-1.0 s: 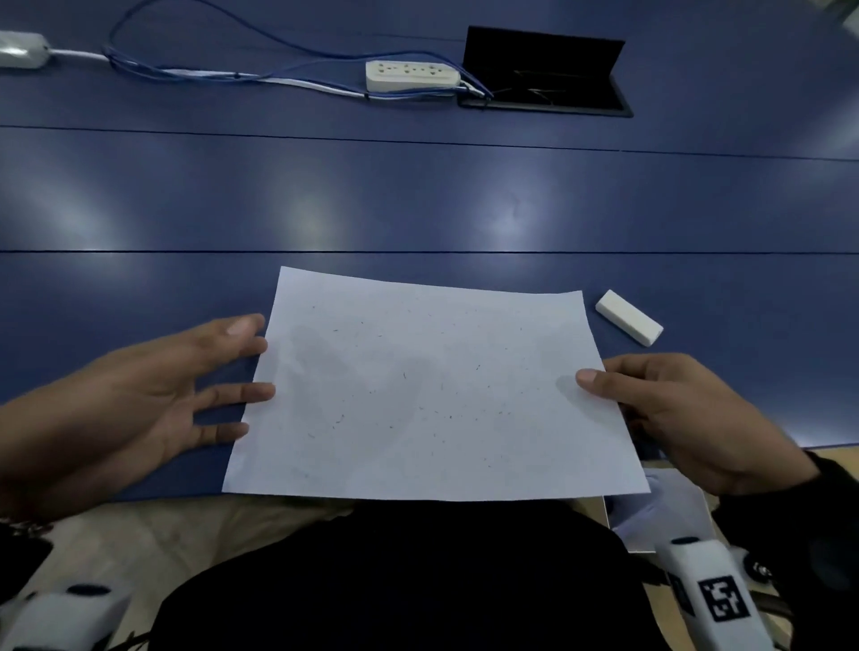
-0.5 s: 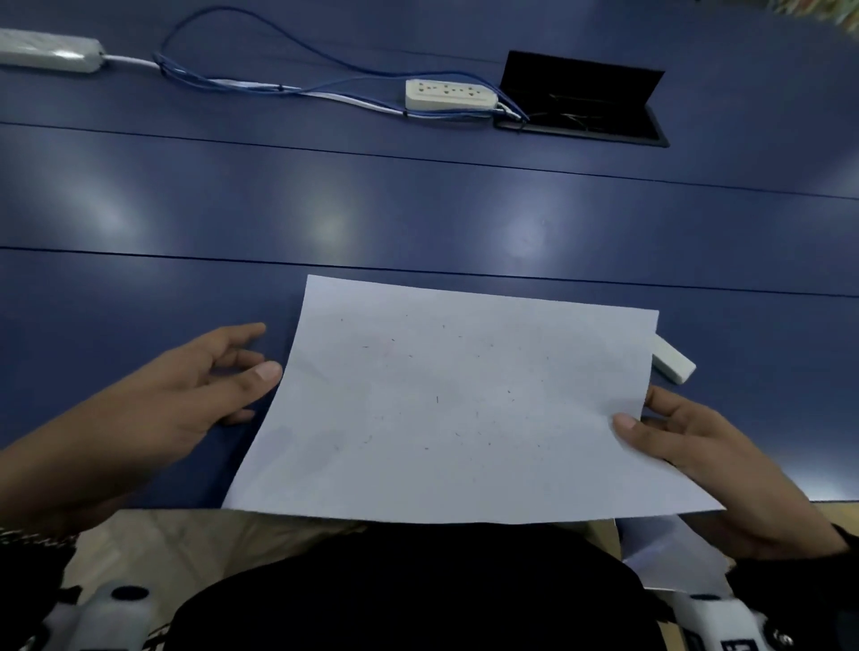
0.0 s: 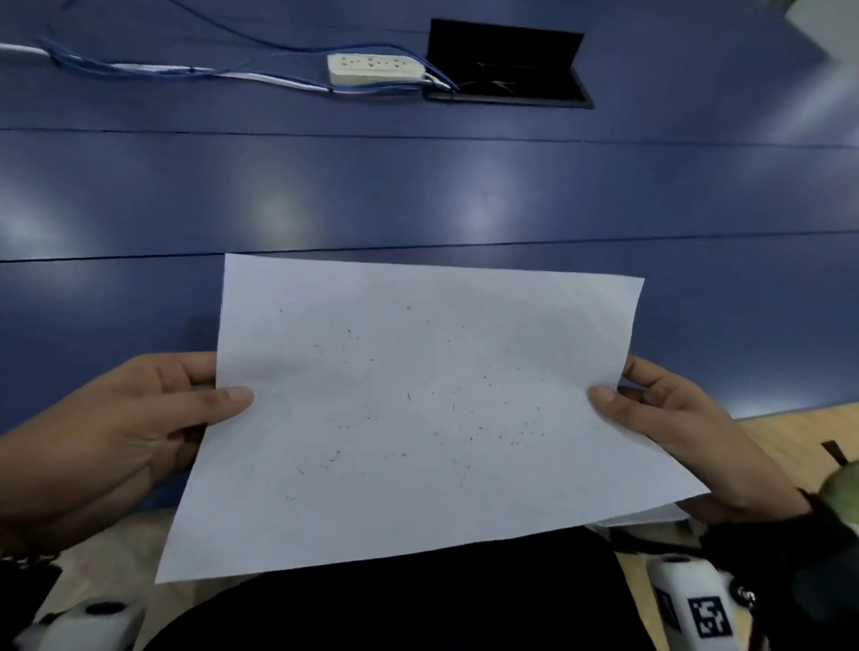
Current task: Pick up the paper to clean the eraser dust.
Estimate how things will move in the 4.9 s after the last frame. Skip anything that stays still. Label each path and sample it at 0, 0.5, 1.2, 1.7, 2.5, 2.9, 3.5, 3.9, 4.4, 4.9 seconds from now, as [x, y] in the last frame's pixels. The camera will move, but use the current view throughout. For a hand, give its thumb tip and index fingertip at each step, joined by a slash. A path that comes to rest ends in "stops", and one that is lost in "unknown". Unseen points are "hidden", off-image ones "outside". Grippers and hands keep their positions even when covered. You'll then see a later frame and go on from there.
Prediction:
white sheet of paper: [423, 409] [573, 581] [593, 514] [617, 470] [628, 469] [622, 481] [623, 467] [620, 466] [614, 475] [592, 476]
left hand: [248, 399]/[287, 376] [447, 577]/[487, 569] [519, 498]/[537, 503] [573, 471]/[587, 465] [586, 486]/[614, 487] [587, 486]/[606, 481] [580, 470]/[599, 479] [583, 474]/[604, 477] [591, 481]/[601, 485] [583, 450]/[589, 456]
right hand: [600, 393]/[575, 369] [750, 579]/[714, 542] [687, 549]/[678, 531] [673, 496]/[661, 486] [638, 503]/[632, 470] [640, 491]/[631, 467] [629, 497]/[620, 469] [635, 481]/[641, 454] [630, 452]/[634, 425] [638, 467]/[624, 468]

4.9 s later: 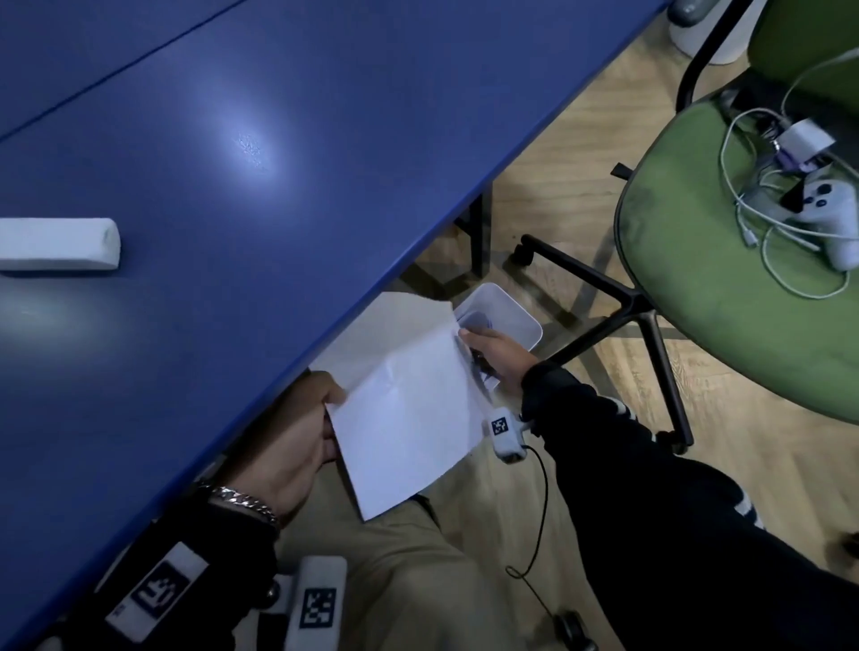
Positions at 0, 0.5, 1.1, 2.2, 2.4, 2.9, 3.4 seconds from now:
white sheet of paper: [403, 396] [423, 386] [405, 380] outside outside hidden outside
left hand: [342, 399]/[352, 403] [352, 398]/[370, 379] [346, 375]/[354, 354] unknown
right hand: [460, 334]/[453, 342] [490, 341]/[483, 341] [483, 344]/[494, 319] [594, 327]/[522, 308] [80, 565]/[99, 499] outside outside

